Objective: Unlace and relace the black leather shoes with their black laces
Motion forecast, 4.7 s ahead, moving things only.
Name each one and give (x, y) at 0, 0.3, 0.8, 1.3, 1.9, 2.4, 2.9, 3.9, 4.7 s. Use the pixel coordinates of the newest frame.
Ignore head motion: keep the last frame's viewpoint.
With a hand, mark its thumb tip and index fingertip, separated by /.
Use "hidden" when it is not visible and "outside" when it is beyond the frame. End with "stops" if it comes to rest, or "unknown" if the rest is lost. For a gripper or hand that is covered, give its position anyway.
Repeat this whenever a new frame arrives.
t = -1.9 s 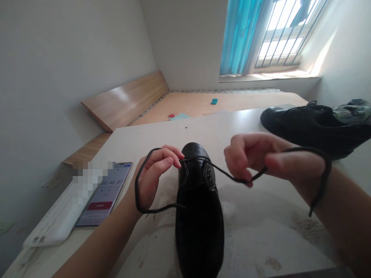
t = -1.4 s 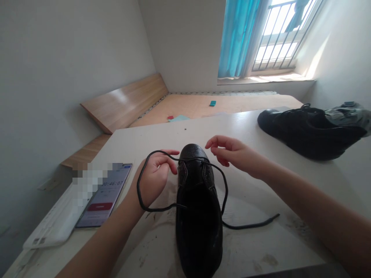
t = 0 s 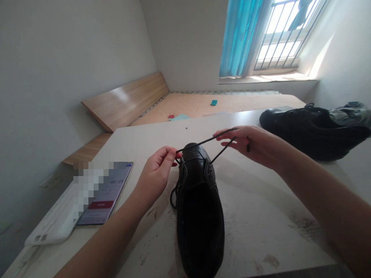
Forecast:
black shoelace: (209, 140) (202, 142) (198, 146) (168, 149) (179, 156) (157, 160) (169, 151) (192, 194) (239, 143)
left hand: (177, 149)/(181, 159) (178, 150)/(180, 160) (182, 157)/(181, 169) (144, 132)/(146, 157) (180, 160)/(174, 174) (154, 134)/(151, 155) (173, 153)/(176, 162) (215, 219)/(218, 229) (187, 191)/(196, 176)
right hand: (228, 133)/(245, 144) (214, 149)/(227, 153) (204, 157)/(202, 158) (205, 157)/(202, 159) (206, 157)/(202, 159) (206, 157)/(202, 159) (205, 156)/(202, 157) (179, 210)/(167, 191) (243, 119)/(242, 125)

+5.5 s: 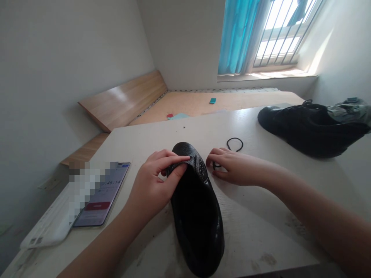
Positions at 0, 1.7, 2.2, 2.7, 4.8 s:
black leather shoe: (197, 208) (190, 211) (189, 210) (195, 220) (197, 213)
black shoelace: (229, 151) (235, 144) stops
left hand: (185, 164)/(192, 161) (171, 186)/(185, 161) (173, 185)/(188, 162) (179, 187)/(190, 161) (168, 171)/(170, 179)

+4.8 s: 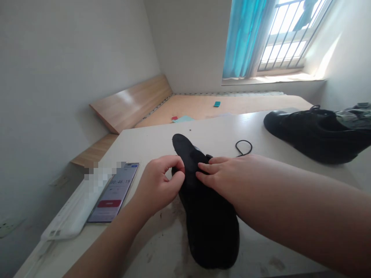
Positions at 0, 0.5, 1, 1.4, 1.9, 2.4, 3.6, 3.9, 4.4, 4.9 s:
black leather shoe: (206, 212) (209, 210) (211, 209) (211, 209) (210, 210) (208, 211) (210, 210) (186, 179) (128, 136) (121, 141)
black shoelace: (243, 148) (243, 148) (243, 148) (243, 148) (247, 152) (200, 126) (110, 131) stops
black insole: (204, 201) (209, 200) (210, 199) (211, 200) (120, 119) stops
left hand: (177, 172)/(180, 179) (182, 165)/(185, 173) (193, 179)/(200, 182) (195, 183)/(202, 189) (184, 171)/(201, 172) (170, 158)/(187, 158) (171, 158)/(188, 170) (155, 163)/(180, 165) (172, 175)/(189, 171) (174, 171)/(190, 167)

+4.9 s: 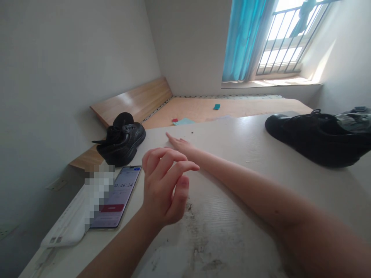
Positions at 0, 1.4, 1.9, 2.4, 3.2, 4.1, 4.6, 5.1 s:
black leather shoe: (318, 139) (224, 197) (209, 207) (208, 205) (205, 204) (209, 203) (209, 203) (204, 207)
black shoelace: (315, 113) (315, 113) (206, 161) (205, 164) (217, 173) (206, 176) (220, 190) (203, 171)
left hand: (183, 176)/(198, 172) (200, 171)/(196, 151) (198, 172)/(198, 167) (196, 170)/(197, 170) (196, 181)/(198, 181) (156, 190)/(132, 221) (169, 165)/(167, 204) (198, 167)/(202, 162)

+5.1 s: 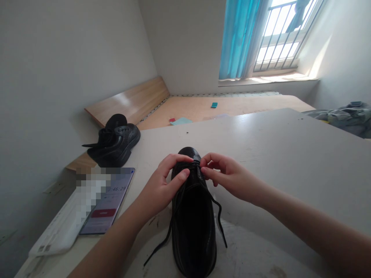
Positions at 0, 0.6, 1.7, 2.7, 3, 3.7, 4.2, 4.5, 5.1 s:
black leather shoe: (194, 211) (203, 220) (197, 218) (197, 218) (200, 218) stops
black shoelace: (196, 172) (199, 180) (180, 177) (200, 151) (201, 177) (200, 180) (198, 180) (211, 155) (190, 162)
left hand: (188, 169)/(194, 164) (196, 178)/(194, 185) (148, 148)/(138, 179) (154, 163)/(167, 188) (185, 171)/(193, 178) (193, 178)/(203, 179) (191, 167)/(191, 180) (190, 164)/(194, 178) (175, 162)/(174, 170)
right hand: (199, 169)/(201, 171) (201, 172)/(205, 173) (216, 161)/(205, 168) (215, 144)/(224, 165) (238, 197)/(224, 204) (202, 179)/(207, 186) (205, 191)/(207, 187) (226, 137)/(235, 155) (209, 164)/(216, 181)

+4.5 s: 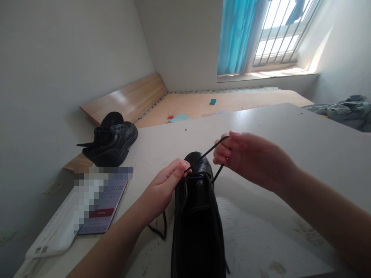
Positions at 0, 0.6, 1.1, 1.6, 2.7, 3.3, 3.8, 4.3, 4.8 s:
black shoelace: (209, 152) (187, 160) (170, 179) (196, 172) (209, 183) (194, 164) (186, 158) (200, 151) (196, 138)
left hand: (188, 162)/(192, 176) (172, 160)/(171, 168) (108, 139)/(150, 172) (188, 175)/(193, 185) (187, 176)/(189, 181) (184, 161)/(184, 173) (156, 157)/(155, 163) (175, 182)/(170, 190) (155, 160)/(166, 165)
right hand: (224, 133)/(234, 152) (207, 161)/(215, 178) (195, 175)/(192, 181) (211, 184)/(204, 176) unknown

